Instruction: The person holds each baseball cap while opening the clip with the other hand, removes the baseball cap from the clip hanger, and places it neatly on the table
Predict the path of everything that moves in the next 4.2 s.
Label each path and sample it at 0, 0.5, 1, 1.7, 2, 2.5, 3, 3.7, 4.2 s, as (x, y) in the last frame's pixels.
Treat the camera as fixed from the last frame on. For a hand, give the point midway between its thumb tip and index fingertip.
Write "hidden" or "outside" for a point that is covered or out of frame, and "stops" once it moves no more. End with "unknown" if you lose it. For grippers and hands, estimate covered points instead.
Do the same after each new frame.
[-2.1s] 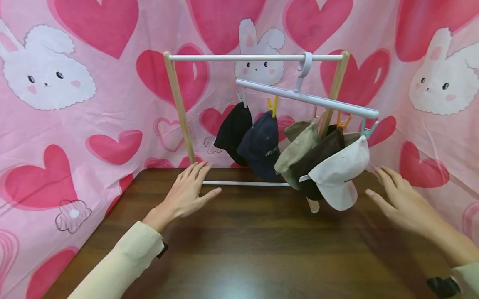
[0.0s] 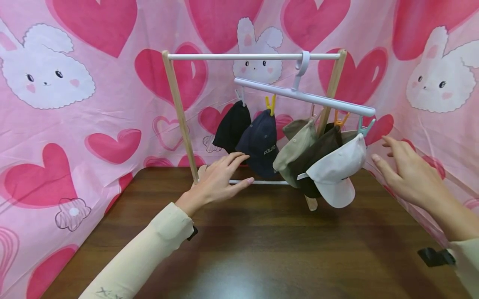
left hand: (251, 169) (259, 171) (272, 175) (288, 177) (291, 181) (298, 188) (307, 191) (312, 193) (315, 187)
right hand: (380, 148) (376, 143) (375, 139) (377, 131) (376, 128) (376, 125) (370, 125) (368, 126) (369, 130)

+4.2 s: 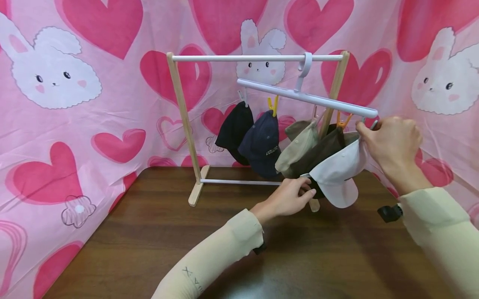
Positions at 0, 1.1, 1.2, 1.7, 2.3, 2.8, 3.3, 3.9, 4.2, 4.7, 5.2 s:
white baseball cap: (339, 170) (337, 172) (337, 172) (336, 174) (337, 179) (339, 181) (343, 192) (352, 203) (355, 208) (361, 214) (365, 217)
left hand: (317, 188) (322, 187) (322, 186) (319, 180) (319, 185) (320, 187) (322, 197) (329, 206) (331, 214) (337, 223) (339, 225)

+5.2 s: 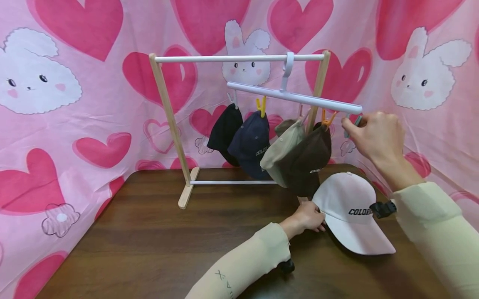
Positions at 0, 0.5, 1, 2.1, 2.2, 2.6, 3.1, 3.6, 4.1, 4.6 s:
left hand: (326, 220) (330, 216) (325, 212) (299, 205) (297, 202) (293, 193) (294, 181) (296, 176) stops
right hand: (355, 128) (356, 128) (355, 127) (356, 127) (356, 127) (355, 128) (356, 128) (355, 127) (356, 131) (346, 132)

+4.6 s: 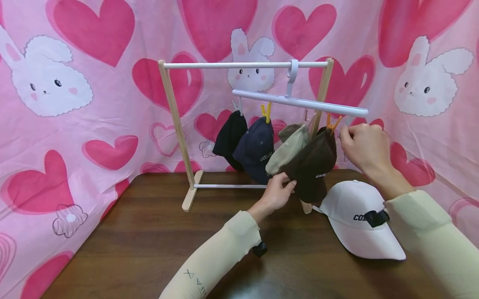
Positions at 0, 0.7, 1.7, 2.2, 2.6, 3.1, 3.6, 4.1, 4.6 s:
right hand: (349, 137) (335, 126) (336, 123) (337, 123) (337, 124) (334, 124) stops

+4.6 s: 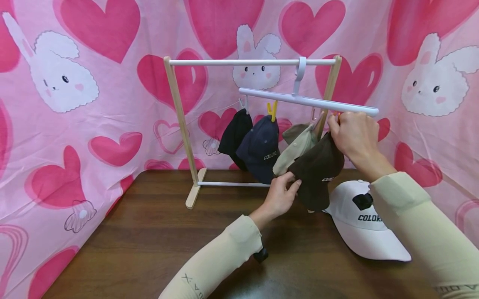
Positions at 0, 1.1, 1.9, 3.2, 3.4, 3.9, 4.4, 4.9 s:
brown baseball cap: (318, 170) (313, 184) (313, 191) (318, 215) (317, 217) (317, 219) stops
left hand: (303, 181) (297, 196) (296, 199) (295, 219) (294, 222) (294, 228) stops

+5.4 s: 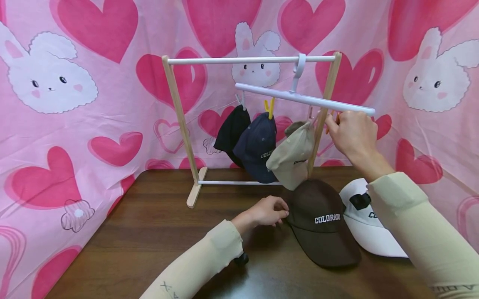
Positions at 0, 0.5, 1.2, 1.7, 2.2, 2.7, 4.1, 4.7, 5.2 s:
left hand: (289, 215) (281, 192) (281, 187) (284, 182) (287, 181) (285, 177) stops
right hand: (333, 123) (333, 123) (334, 122) (333, 122) (333, 122) (334, 122) (338, 127) (319, 120) (314, 120)

